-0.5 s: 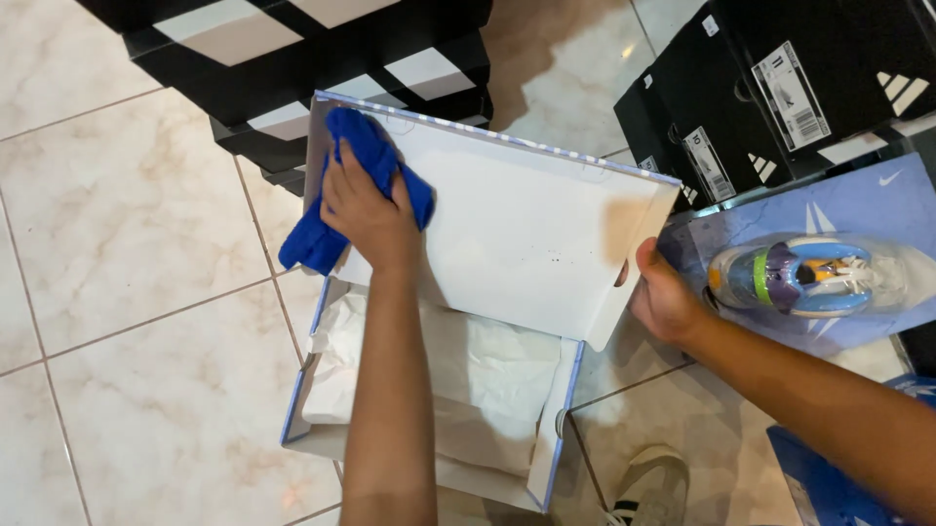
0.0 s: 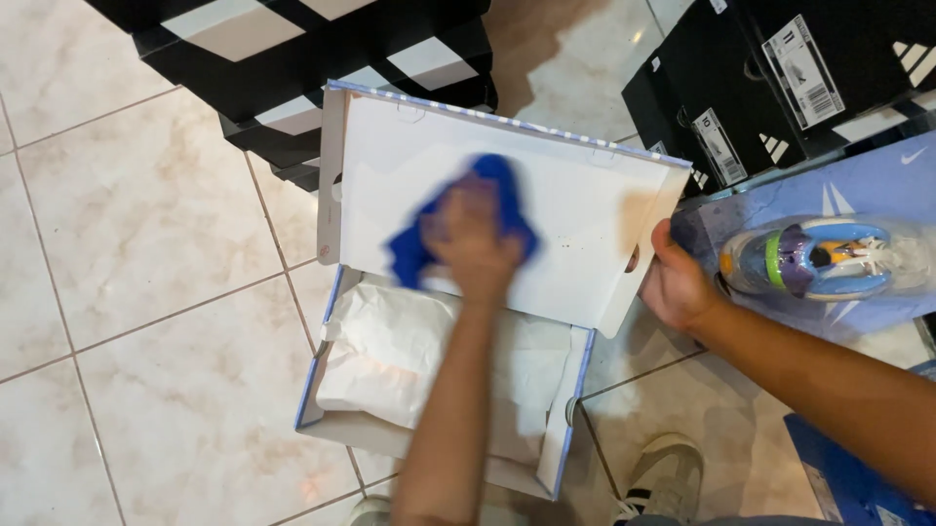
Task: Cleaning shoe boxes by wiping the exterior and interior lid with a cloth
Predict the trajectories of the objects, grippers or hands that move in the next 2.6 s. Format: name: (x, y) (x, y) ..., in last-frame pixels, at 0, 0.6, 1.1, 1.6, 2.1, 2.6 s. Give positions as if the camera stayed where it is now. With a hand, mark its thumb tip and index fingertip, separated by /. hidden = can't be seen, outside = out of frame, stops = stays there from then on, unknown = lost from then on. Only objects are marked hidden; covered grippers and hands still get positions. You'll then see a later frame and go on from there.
blue cleaning cloth: (468, 219) (536, 264) (602, 223) (454, 198) (413, 226) (139, 478)
light blue Nike shoe box with hinged lid: (475, 297) (472, 291) (469, 295) (491, 307) (508, 315) (475, 402)
left hand: (510, 232)/(489, 183) (579, 280)/(590, 241) (643, 254)/(654, 210) (509, 213)/(501, 165) (441, 249)/(454, 210) (202, 439)/(217, 424)
right hand: (671, 223)/(625, 236) (679, 229)/(632, 222) (678, 244)/(639, 240) (680, 260)/(656, 248) (685, 272)/(661, 259) (675, 462)/(594, 400)

